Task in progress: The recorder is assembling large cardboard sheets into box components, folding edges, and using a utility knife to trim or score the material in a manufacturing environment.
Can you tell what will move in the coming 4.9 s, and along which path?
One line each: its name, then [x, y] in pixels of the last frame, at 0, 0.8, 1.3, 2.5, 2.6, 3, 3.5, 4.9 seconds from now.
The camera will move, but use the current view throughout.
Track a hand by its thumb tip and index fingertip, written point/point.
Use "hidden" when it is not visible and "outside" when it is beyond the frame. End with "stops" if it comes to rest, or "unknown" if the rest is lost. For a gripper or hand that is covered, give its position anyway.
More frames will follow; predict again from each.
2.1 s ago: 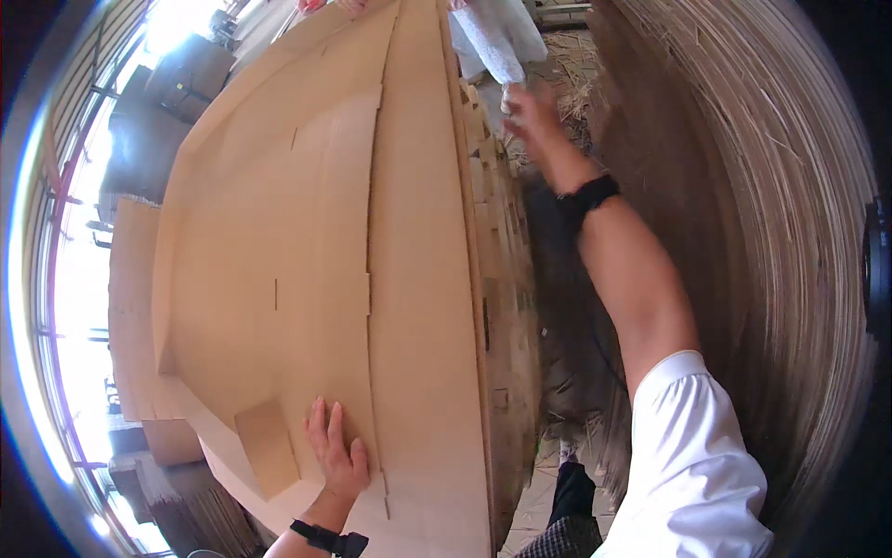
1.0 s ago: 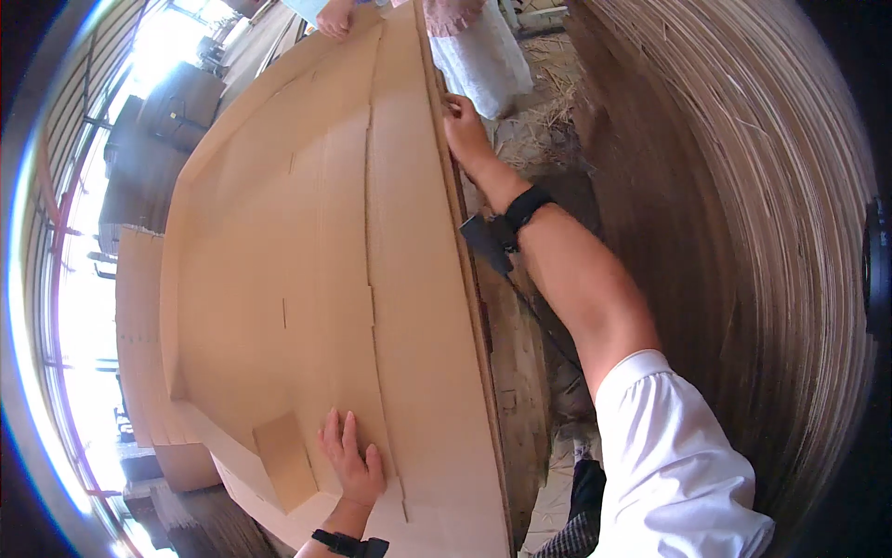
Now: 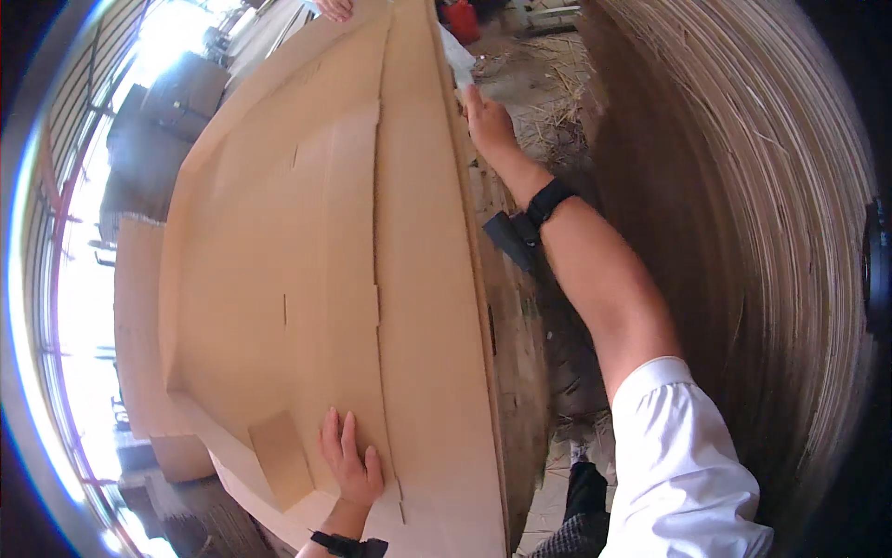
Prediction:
large brown cardboard tray with folded walls: [262, 251] [213, 327] [200, 401] [267, 501] [270, 497] [363, 383] [377, 390] [179, 518]
large flat slotted cardboard sheet: [429, 286] [426, 492] stops
left hand: [370, 450]/[347, 418] [382, 404]/[354, 375] [411, 548]/[402, 534] [233, 482]/[228, 477] [225, 485]/[220, 480] [222, 469]/[220, 462] [225, 476]/[218, 468] [199, 513]/[214, 506]
right hand: [464, 95]/[464, 111] [526, 329]/[548, 293] [461, 504]/[477, 470] [459, 538]/[472, 533] [448, 534]/[462, 526] outside outside [238, 547]/[233, 530]

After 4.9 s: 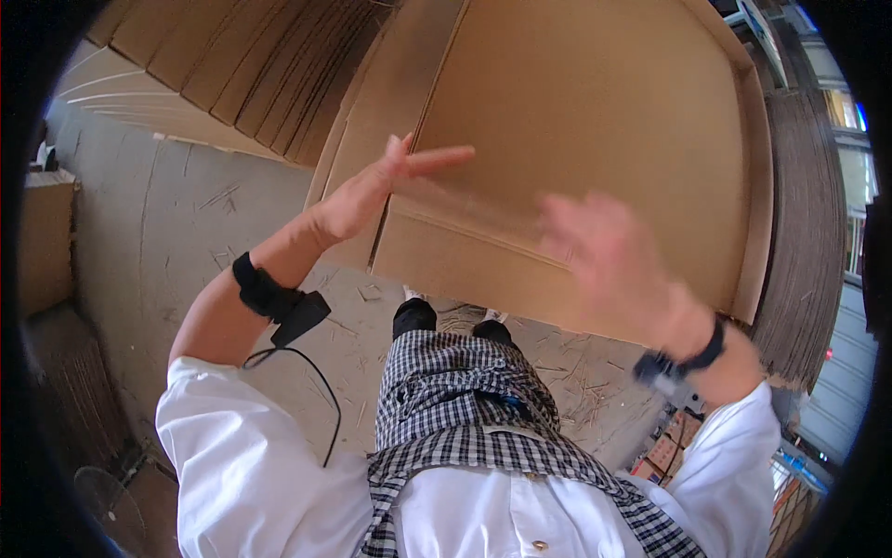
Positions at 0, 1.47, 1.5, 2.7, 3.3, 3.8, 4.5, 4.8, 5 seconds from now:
large brown cardboard tray with folded walls: [585, 126] [763, 206] [763, 206] [758, 175] [725, 156] [640, 128] [636, 64] outside [579, 23]
left hand: [419, 164]/[467, 162] [698, 263]/[688, 256] [710, 260]/[691, 265] [527, 342]/[539, 307] [559, 342]/[565, 306] [420, 278]/[443, 250] [465, 295]/[415, 193] [478, 297]/[433, 195] [494, 302]/[454, 208]
right hand: [551, 261]/[542, 220] [644, 326]/[681, 274] [637, 326]/[676, 271] [695, 351]/[686, 323] [624, 338]/[603, 306] [513, 290]/[495, 258] [518, 307]/[481, 257] [512, 313]/[488, 273] [535, 321]/[519, 266]

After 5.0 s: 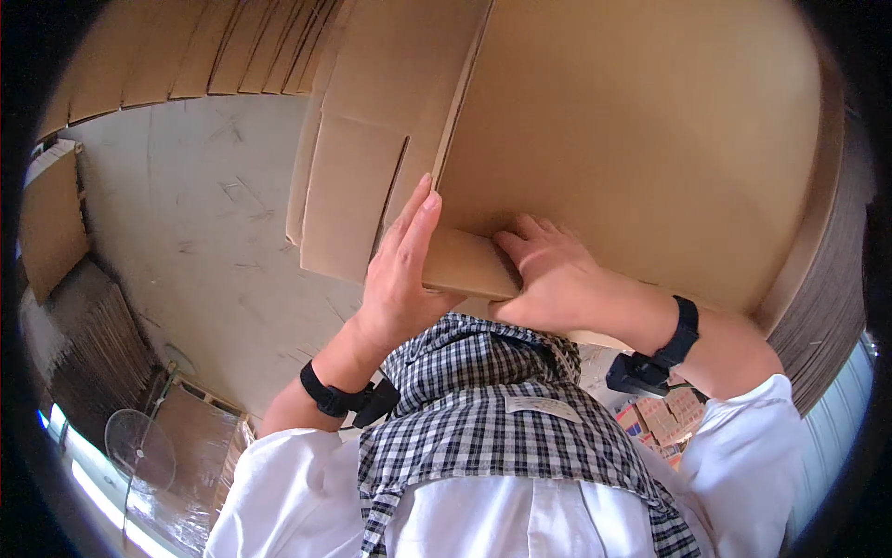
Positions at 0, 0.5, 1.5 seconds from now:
left hand: [470, 279]/[437, 195] [467, 258]/[412, 154] unknown
right hand: [508, 303]/[508, 235] [544, 282]/[531, 226] [799, 171]/[815, 196]

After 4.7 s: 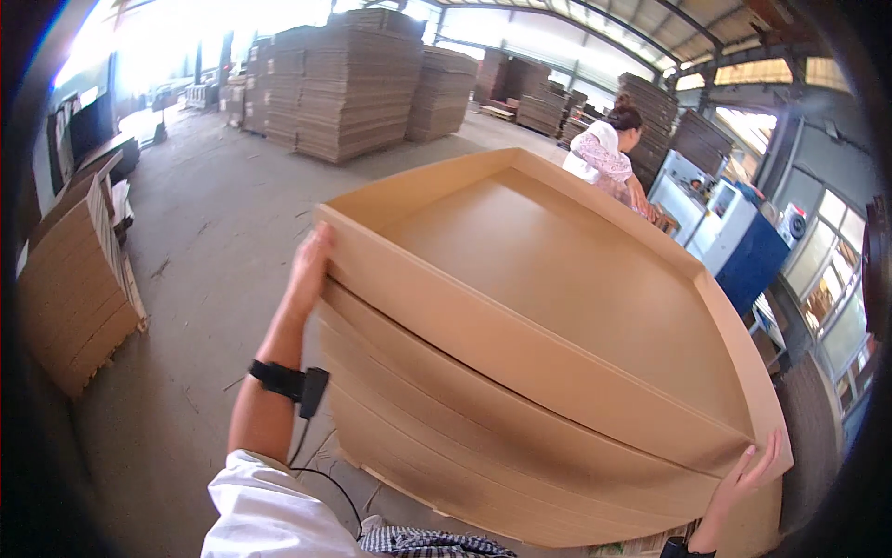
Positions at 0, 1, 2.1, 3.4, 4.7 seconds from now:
large brown cardboard tray with folded walls: [551, 279] [572, 270] [571, 279] [671, 281] [671, 281]
left hand: [322, 227]/[338, 226] [373, 248]/[383, 196] [451, 379]/[469, 354] outside [812, 474]/[803, 473]
right hand: [760, 448]/[779, 434] [715, 408]/[711, 412] [681, 400]/[685, 387] unknown

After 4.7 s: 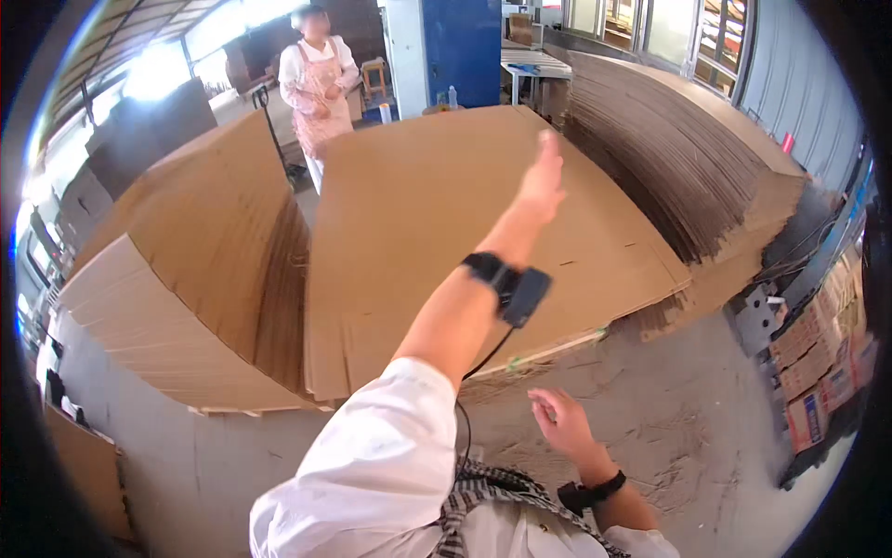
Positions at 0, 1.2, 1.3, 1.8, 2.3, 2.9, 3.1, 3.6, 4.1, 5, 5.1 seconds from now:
large flat slotted cardboard sheet: [460, 223] [460, 223] [460, 223] [460, 223] [467, 233] [444, 220] [467, 207] [452, 217] [483, 199] [493, 192] [499, 195]
left hand: [535, 145]/[528, 158] [658, 275]/[648, 263] [642, 304]/[632, 291] [650, 320]/[633, 288] [643, 319]/[626, 287] [402, 406]/[388, 404] [331, 404]/[322, 420] [290, 426]/[291, 436] [411, 331]/[405, 323] [623, 252]/[617, 241] [644, 250]/[634, 241]
right hand: [541, 406]/[539, 395] [688, 301]/[689, 289] [683, 293]/[687, 277] [673, 278]/[667, 271] [645, 238]/[640, 217] [631, 238]/[635, 225] [652, 234]/[659, 224] [646, 238]/[653, 227] [648, 242]/[656, 232] [645, 236]/[649, 217] [645, 245]/[647, 230]

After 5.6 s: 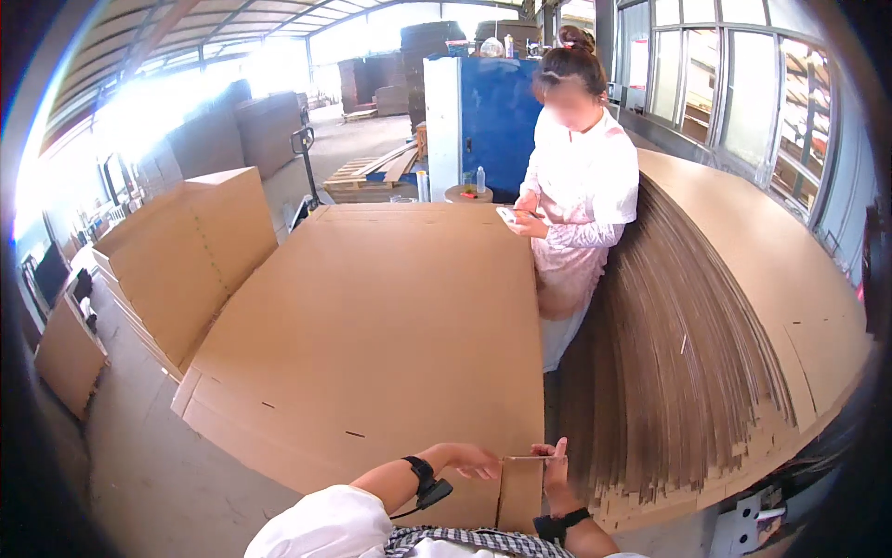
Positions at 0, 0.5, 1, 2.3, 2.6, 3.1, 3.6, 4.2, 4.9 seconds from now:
left hand: [504, 461]/[502, 466] [490, 445]/[495, 451] [487, 442]/[489, 446] [487, 448]/[495, 456] [489, 445]/[499, 453] [494, 446]/[505, 454] [498, 423]/[503, 430] [446, 383]/[460, 375] [461, 402]/[472, 398]
right hand: [563, 438]/[533, 448] [510, 492]/[519, 472] [498, 489]/[508, 466] [506, 480]/[511, 462] [512, 478]/[516, 461] [514, 476]/[520, 460] [519, 445]/[515, 448] [564, 435]/[556, 428] [543, 436]/[539, 432]

